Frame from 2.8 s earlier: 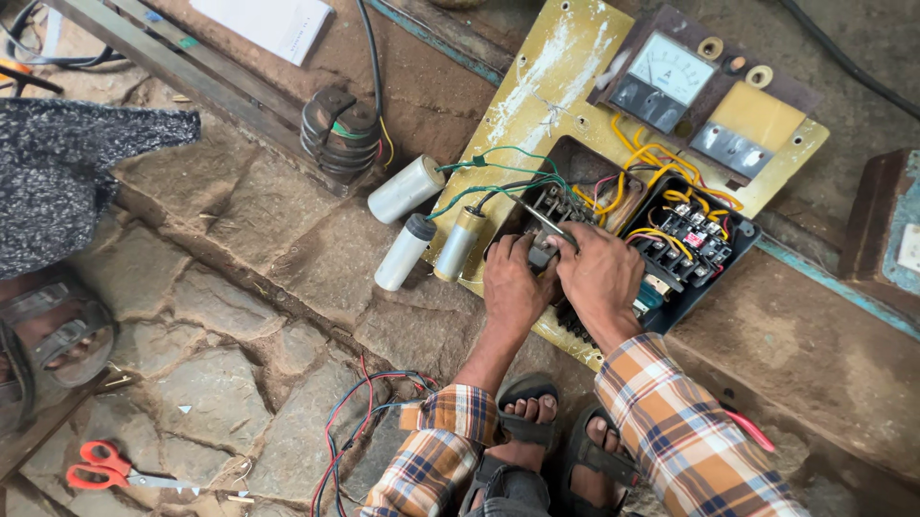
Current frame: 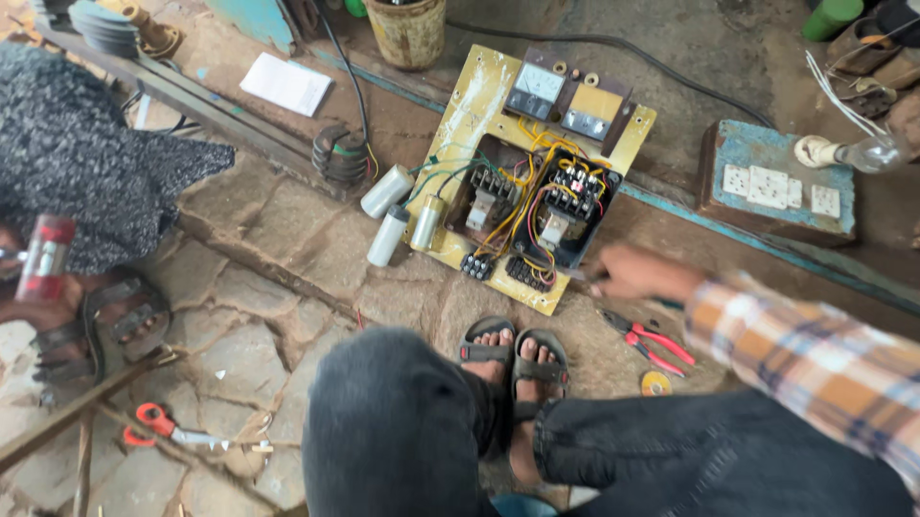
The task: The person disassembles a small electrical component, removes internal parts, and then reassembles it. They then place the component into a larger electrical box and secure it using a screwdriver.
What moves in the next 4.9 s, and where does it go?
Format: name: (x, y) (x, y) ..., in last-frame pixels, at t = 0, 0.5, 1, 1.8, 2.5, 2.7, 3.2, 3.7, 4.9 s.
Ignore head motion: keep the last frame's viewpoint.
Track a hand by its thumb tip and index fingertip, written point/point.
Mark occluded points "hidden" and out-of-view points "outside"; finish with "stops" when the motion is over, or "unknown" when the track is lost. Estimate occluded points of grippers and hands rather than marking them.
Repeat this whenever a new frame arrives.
blue-handled screwdriver: hidden (600, 350) (601, 301) stops
gray contactor with screw terminals: (487, 195) (487, 195) (486, 172) (487, 182) (488, 176) (486, 175) (487, 175) (485, 176) (481, 182)
left hand: (323, 498)/(320, 496) (462, 219)/(460, 206) (474, 197)/(473, 187) (478, 211)/(468, 191) (486, 203)/(470, 184) (486, 200)/(473, 183) (484, 209)/(472, 187) (484, 207)/(473, 189) (485, 203)/(466, 186)
right hand: (595, 292)/(594, 281) (602, 360)/(602, 363) (534, 301)/(545, 303) (476, 191)/(482, 191) (485, 191)/(493, 182) (484, 186)/(488, 173) (482, 184)/(486, 173) (480, 185)/(484, 176) (493, 182)/(467, 171)

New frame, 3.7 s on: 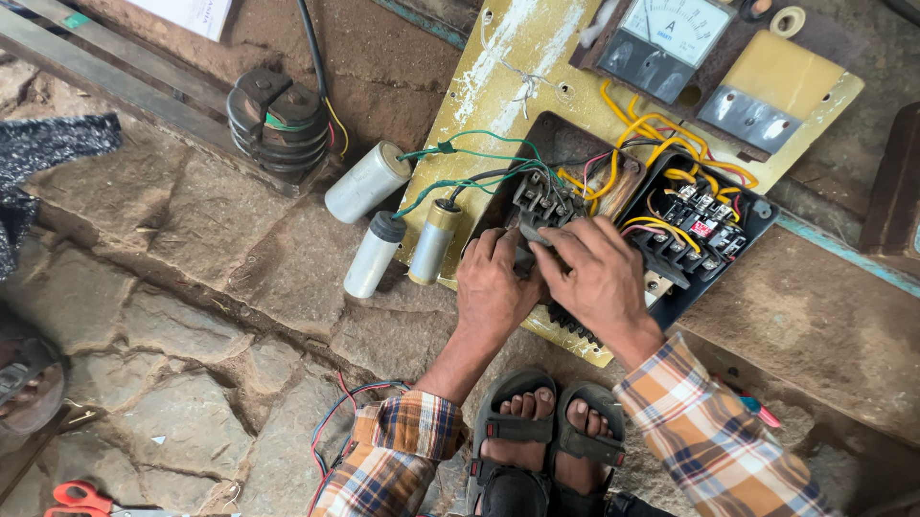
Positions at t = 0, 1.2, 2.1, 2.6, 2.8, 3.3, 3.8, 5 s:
left hand: (533, 261)/(515, 228) (536, 256)/(504, 226) (530, 269)/(492, 230) (577, 431)/(564, 419) (578, 431)/(567, 412) (576, 436)/(559, 417) (523, 289)/(510, 275) (546, 234)/(520, 204)
right hand: (536, 246)/(544, 230) (558, 238)/(511, 211) (561, 236)/(509, 208) (562, 231)/(512, 201) (564, 231)/(511, 204) (557, 232)/(511, 211) (555, 241)/(531, 198) (542, 393)/(543, 380)

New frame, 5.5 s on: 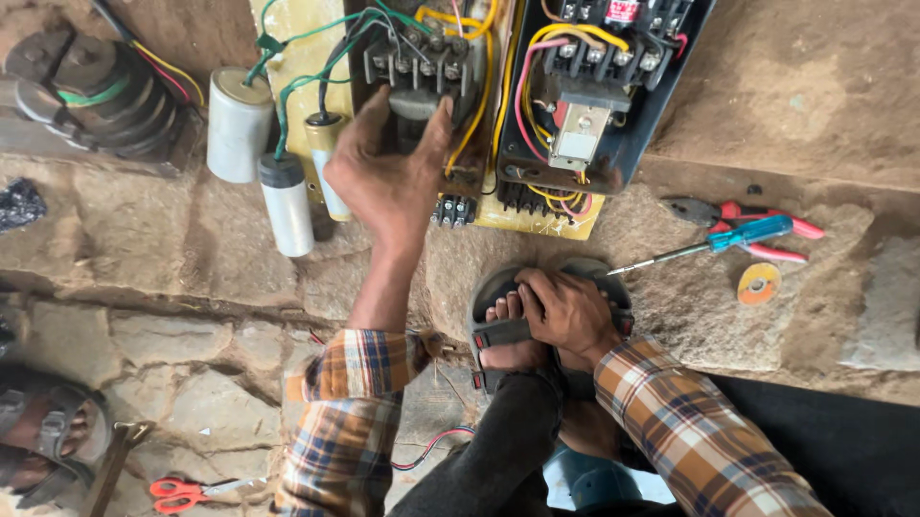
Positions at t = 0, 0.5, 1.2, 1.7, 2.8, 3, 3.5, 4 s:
gray contactor with screw terminals: (417, 86) (419, 86) (419, 97) (424, 100) (427, 101) (422, 94) (399, 98) (401, 96)
left hand: (440, 104)/(388, 79) (438, 111)/(385, 91) (443, 118)/(388, 99) (418, 142)/(403, 135) (441, 142)/(399, 125) (443, 142)/(395, 124) (433, 145)/(390, 127) (431, 143)/(389, 126)
right hand: (522, 285)/(521, 274) (520, 285)/(522, 276) (515, 291)/(517, 281) (516, 290)/(517, 279) (524, 290)/(526, 279) (519, 281)/(524, 268) (434, 132)/(372, 113) (447, 117)/(380, 104)

